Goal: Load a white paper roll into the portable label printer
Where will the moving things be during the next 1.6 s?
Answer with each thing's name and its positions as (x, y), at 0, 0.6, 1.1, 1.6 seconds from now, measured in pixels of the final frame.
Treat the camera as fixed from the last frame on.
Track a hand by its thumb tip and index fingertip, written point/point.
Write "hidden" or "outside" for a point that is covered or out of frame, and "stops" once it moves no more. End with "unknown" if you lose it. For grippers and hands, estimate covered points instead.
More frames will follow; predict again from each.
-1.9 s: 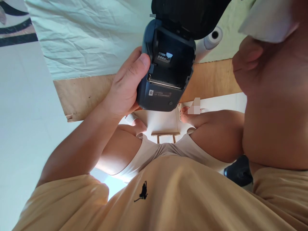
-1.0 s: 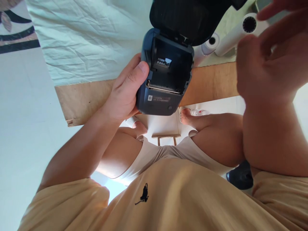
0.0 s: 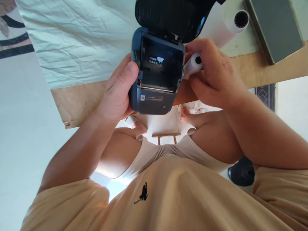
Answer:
black portable label printer: (157, 71) (157, 72) (157, 77) (155, 73)
white paper roll with narrow core: (193, 65) (184, 63) (172, 60) (157, 75)
left hand: (135, 58)/(156, 53) (135, 62)/(152, 58) (145, 72)/(154, 59) (145, 77)/(151, 54)

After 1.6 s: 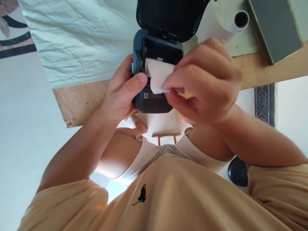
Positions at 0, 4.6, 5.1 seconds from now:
black portable label printer: (157, 71) (159, 73) (163, 82)
white paper roll with narrow core: (159, 72) (162, 74) (168, 81)
left hand: (147, 74)/(153, 53) (135, 55)/(154, 61) (145, 68)/(161, 67)

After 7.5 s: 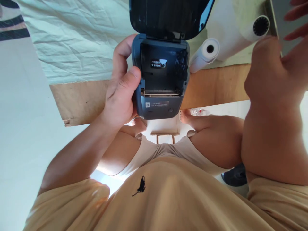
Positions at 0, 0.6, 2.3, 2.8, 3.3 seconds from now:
black portable label printer: (161, 76) (161, 76) (163, 79) (163, 79) (162, 86)
white paper roll with wide black core: (244, 37) (237, 46) (232, 43) (208, 53) (177, 65)
left hand: (139, 70)/(146, 46) (141, 69)/(146, 44) (143, 72)/(154, 51) (139, 69)/(149, 46) (151, 92)/(151, 51)
right hand: (268, 46)/(285, 1) (238, 63)/(246, 16) (242, 60)/(237, 23) unknown

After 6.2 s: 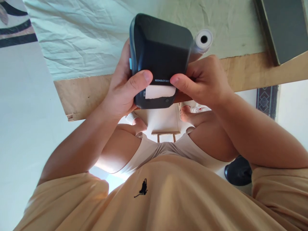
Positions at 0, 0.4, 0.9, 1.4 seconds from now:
left hand: (150, 77)/(152, 41) (140, 56)/(152, 38) (121, 45)/(168, 45) (121, 41)/(166, 41)
right hand: (171, 79)/(187, 90) (172, 74)/(191, 88) (174, 73)/(190, 88) (174, 77)/(191, 88)

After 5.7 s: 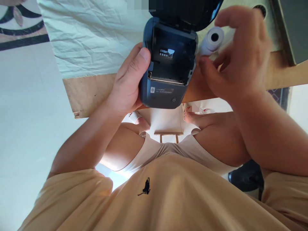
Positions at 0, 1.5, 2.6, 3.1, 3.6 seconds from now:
white paper roll with narrow core: (210, 43) (201, 52) (169, 70) (166, 67) (172, 73)
left hand: (146, 43)/(175, 46) (145, 41)/(164, 52) (147, 52)/(168, 49) (161, 83)/(162, 32) (165, 91)/(162, 28)
right hand: (208, 64)/(214, 27) (201, 69)/(213, 21) (185, 83)/(193, 77) (167, 99)/(167, 88) unknown

